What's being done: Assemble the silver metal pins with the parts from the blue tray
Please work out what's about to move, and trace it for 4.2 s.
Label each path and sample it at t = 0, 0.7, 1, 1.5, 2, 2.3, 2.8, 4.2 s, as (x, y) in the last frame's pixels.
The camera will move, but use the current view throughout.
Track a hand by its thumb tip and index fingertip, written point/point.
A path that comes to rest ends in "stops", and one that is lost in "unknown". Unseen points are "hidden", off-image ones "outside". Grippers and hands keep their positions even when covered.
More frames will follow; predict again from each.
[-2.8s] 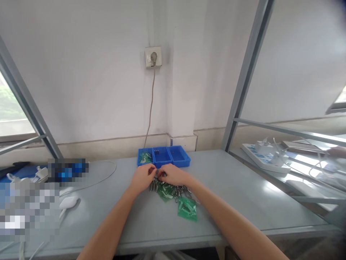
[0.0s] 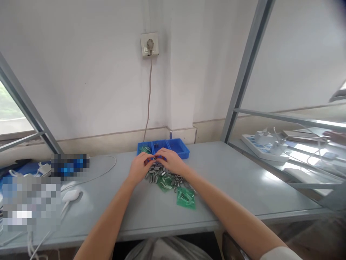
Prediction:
silver metal pin: (154, 157) (155, 157) (155, 155) (160, 144) hidden hidden hidden hidden
right hand: (157, 160)/(153, 158) (157, 158)/(156, 157) (156, 158)/(154, 156) (163, 145)/(162, 145) (163, 144)/(161, 144) (162, 144)/(161, 145) (161, 141)/(159, 142) (169, 168)/(168, 167)

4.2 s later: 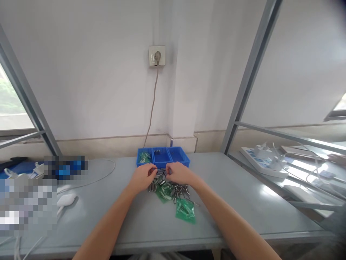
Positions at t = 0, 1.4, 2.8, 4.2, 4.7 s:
thin silver metal pin: hidden (157, 163) (177, 153) hidden hidden
right hand: (169, 176)/(168, 175) (158, 161)/(158, 162) (177, 153)/(177, 153) (170, 170)/(167, 170) (171, 174)/(167, 172)

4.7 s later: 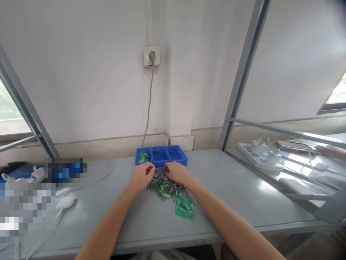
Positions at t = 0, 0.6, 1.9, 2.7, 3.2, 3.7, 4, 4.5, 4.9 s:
thin silver metal pin: hidden (162, 167) (155, 167) (168, 151) (176, 153) hidden hidden hidden hidden
right hand: (170, 173)/(166, 171) (165, 168)/(158, 162) (157, 167)/(159, 171) (172, 149)/(171, 149) (179, 148)/(180, 153) (165, 170)/(164, 169) (165, 171)/(164, 171) (165, 167)/(161, 168) (157, 166)/(153, 165)

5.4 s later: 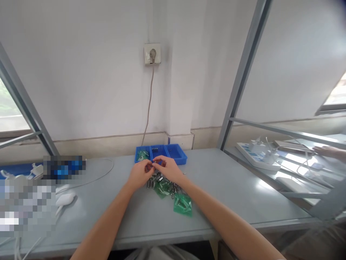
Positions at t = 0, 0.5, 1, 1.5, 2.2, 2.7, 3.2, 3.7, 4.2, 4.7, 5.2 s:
right hand: (154, 164)/(152, 161) (153, 165)/(150, 164) (152, 166)/(151, 164) (151, 167)/(151, 166) (153, 168)/(149, 168) (151, 170)/(152, 167) (154, 168)/(152, 167) stops

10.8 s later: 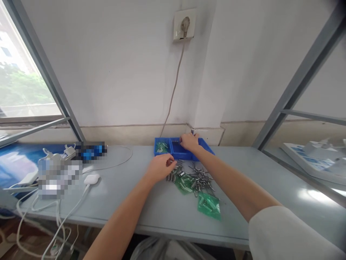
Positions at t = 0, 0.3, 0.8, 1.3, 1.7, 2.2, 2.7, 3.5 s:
right hand: (183, 142)/(182, 142) (181, 142)/(181, 142) (183, 142)/(181, 142) (183, 141)/(181, 141) (185, 138)/(182, 137) (188, 171)/(185, 172) (190, 170)/(182, 169) (192, 171)/(183, 165)

